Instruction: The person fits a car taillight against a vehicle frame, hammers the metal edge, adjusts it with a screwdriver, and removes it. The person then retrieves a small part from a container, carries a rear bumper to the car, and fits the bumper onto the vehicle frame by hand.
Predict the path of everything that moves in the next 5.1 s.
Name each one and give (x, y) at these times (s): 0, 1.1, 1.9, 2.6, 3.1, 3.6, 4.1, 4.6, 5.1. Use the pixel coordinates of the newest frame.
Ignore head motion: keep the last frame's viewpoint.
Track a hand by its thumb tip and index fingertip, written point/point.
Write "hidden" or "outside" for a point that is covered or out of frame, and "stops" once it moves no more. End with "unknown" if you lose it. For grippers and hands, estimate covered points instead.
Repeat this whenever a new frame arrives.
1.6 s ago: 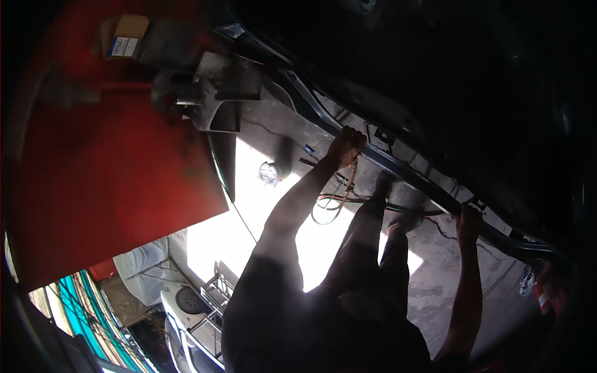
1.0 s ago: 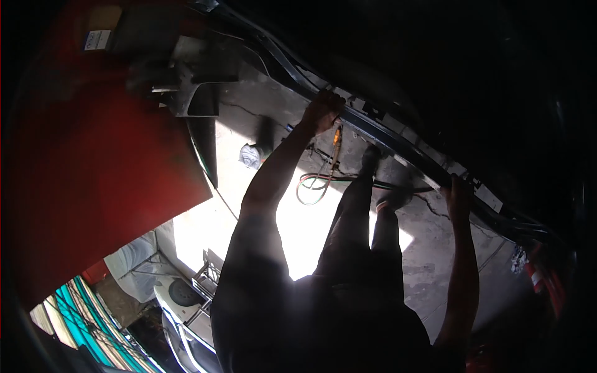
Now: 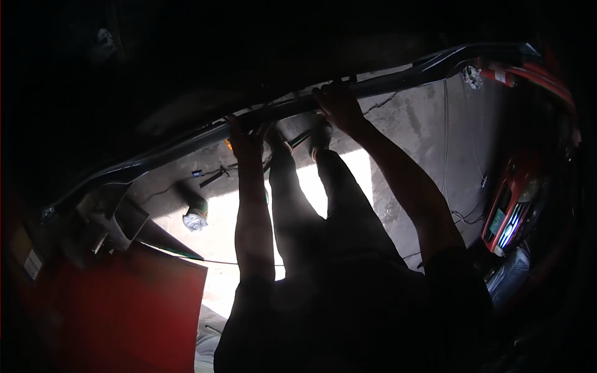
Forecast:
dark gray rear bumper: (280, 110) (335, 97) (327, 85) (355, 88) (362, 88) (356, 87) (348, 90) (363, 87) (307, 88)
left hand: (227, 119)/(242, 110) (226, 113)/(234, 107) (226, 112)/(232, 105) (226, 112)/(233, 102) (243, 111)/(248, 102) (230, 110)/(240, 100) (246, 110)/(254, 100) (239, 108)/(246, 99) (238, 107)/(245, 96)
right hand: (321, 111)/(317, 96) (391, 81)/(391, 82) (427, 87)/(431, 89) (429, 68)/(442, 72) (422, 71)/(448, 72) (426, 71)/(442, 74) (409, 80)/(411, 79) (439, 65)/(454, 72) (383, 102)/(393, 93)

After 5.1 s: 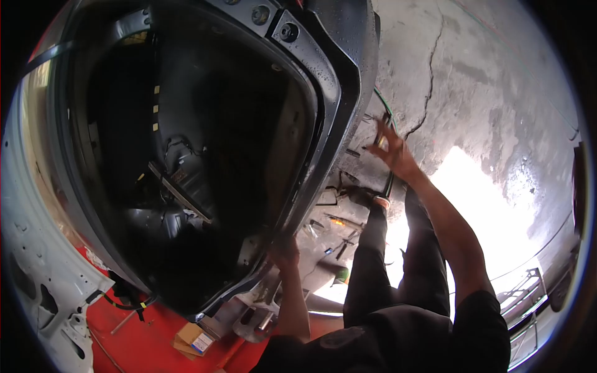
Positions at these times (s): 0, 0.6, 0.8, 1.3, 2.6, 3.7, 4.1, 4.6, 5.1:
dark gray rear bumper: (317, 179) (315, 193) (319, 191) (333, 166) (322, 148) (325, 136) (330, 134) (331, 139) (331, 140)
left hand: (267, 239)/(272, 226) (266, 243)/(273, 231) (269, 244)/(276, 232) (268, 243)/(274, 232) (267, 246)/(268, 236) (276, 239)/(272, 251) (280, 236)/(276, 250) (286, 238)/(277, 248) (296, 222)/(281, 231)
right hand: (370, 147)/(376, 120) (412, 295)/(409, 293) (407, 286)/(405, 284) (389, 79)/(391, 84) (378, 64)/(358, 62) (377, 58)/(352, 59) (380, 59)/(355, 57) (376, 58)/(353, 57) (373, 58)/(351, 57)

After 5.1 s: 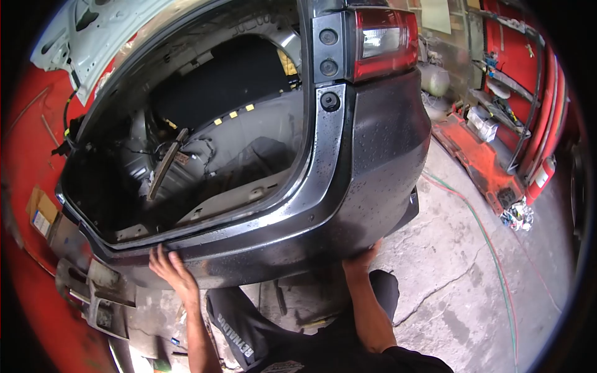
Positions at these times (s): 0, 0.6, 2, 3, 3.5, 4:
dark gray rear bumper: (275, 248) (286, 243) (292, 249) (291, 243) stops
left hand: (173, 254)/(158, 245) (350, 165)/(332, 128) (364, 126)/(353, 91) (332, 115)/(341, 96) (337, 120)/(342, 98) (336, 125)/(348, 103)

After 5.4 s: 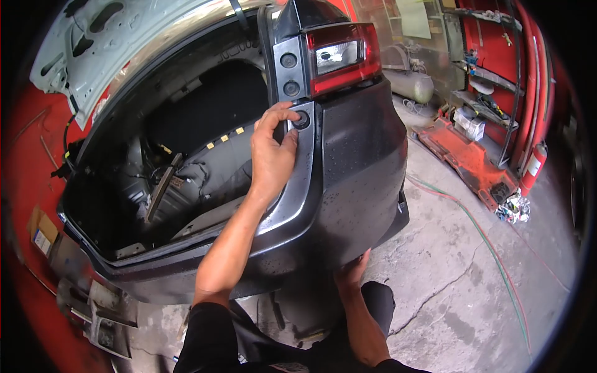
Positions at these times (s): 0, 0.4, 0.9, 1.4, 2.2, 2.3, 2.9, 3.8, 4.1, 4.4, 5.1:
dark gray rear bumper: (275, 259) (274, 258) (276, 256) (275, 254) (271, 256) (271, 257) (266, 256) (274, 246) (271, 249) (249, 261) (212, 272)
left hand: (294, 134)/(295, 120) (294, 137)/(300, 128) (292, 135)/(296, 129) (289, 127)/(291, 120) (295, 130)/(274, 101) (296, 130)/(274, 100) (302, 133)/(275, 101) (300, 128)/(278, 99) (300, 130)/(278, 98) (281, 168)/(256, 133) (165, 292)/(180, 283)
right hand: (368, 245)/(355, 233) (364, 248)/(354, 237) (363, 248)/(356, 237) (362, 245)/(349, 234) (365, 245)/(344, 240) (359, 247)/(345, 239) (348, 246)/(345, 237) (366, 196)/(386, 166) (342, 176)/(359, 145) (341, 176)/(353, 143) (346, 175)/(356, 144)

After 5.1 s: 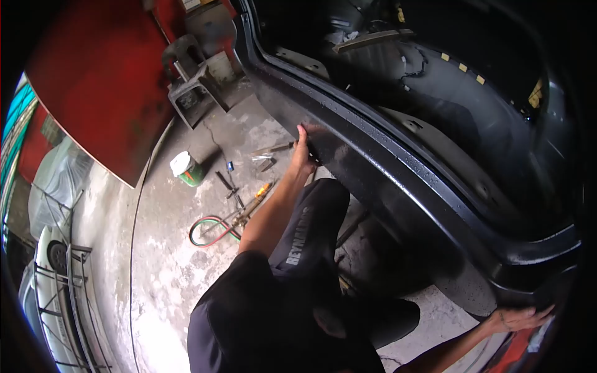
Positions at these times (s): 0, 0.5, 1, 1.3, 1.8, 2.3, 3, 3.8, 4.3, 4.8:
dark gray rear bumper: (382, 186) (372, 184) (325, 138) (309, 121) (274, 104) (271, 103) stops
left hand: (296, 126)/(318, 131) (294, 124)/(318, 129) (294, 131)/(318, 134) (295, 135)/(311, 137) (307, 146)/(320, 142) (305, 144)/(319, 139) (308, 146)/(319, 142) (305, 144)/(316, 139) stops

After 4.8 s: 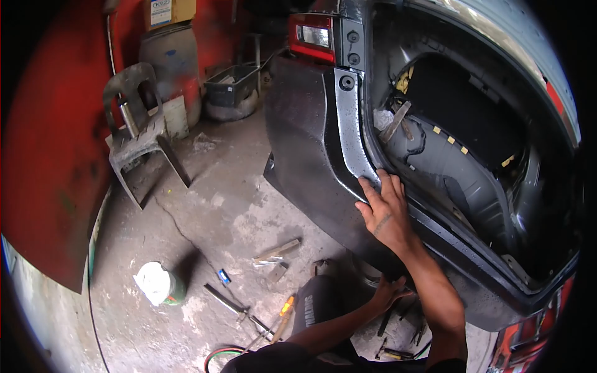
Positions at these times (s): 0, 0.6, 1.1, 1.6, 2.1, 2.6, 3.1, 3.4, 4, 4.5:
dark gray rear bumper: (371, 240) (373, 240) (369, 238) (369, 225) (367, 224) (367, 227) (370, 224) (370, 218) (373, 219) (412, 249)
left hand: (403, 278)/(398, 264) (405, 277)/(399, 263) (402, 272)/(398, 264) (401, 269)/(396, 263) (401, 266)/(396, 262) (403, 266)/(394, 262) (406, 265)/(394, 261) (406, 265)/(396, 261) (409, 265)/(395, 261) (404, 266)/(405, 262)

